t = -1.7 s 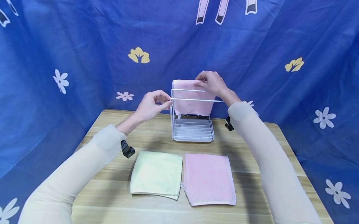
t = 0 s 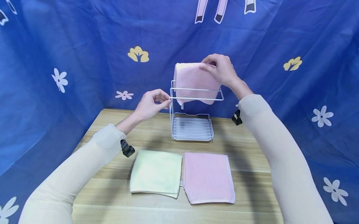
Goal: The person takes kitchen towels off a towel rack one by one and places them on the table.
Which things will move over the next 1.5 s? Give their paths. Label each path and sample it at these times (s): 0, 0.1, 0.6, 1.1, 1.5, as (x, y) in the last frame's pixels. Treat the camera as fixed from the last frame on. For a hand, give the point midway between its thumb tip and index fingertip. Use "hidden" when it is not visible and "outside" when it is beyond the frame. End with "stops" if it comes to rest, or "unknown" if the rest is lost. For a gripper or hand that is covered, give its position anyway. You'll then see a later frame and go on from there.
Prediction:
pink folded kitchen towel: (197, 83) (198, 82) (200, 77) (202, 69) (204, 64)
right hand: (191, 64) (192, 63) (195, 58) (200, 49) (204, 43)

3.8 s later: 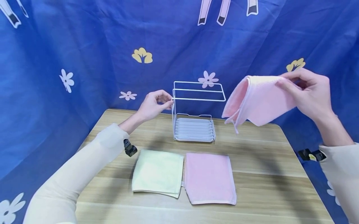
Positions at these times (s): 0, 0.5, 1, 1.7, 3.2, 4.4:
pink folded kitchen towel: (263, 100) (270, 122) (272, 144) (276, 167) (270, 192) (263, 184)
right hand: (271, 79) (280, 105) (280, 131) (282, 156) (266, 173) (250, 162)

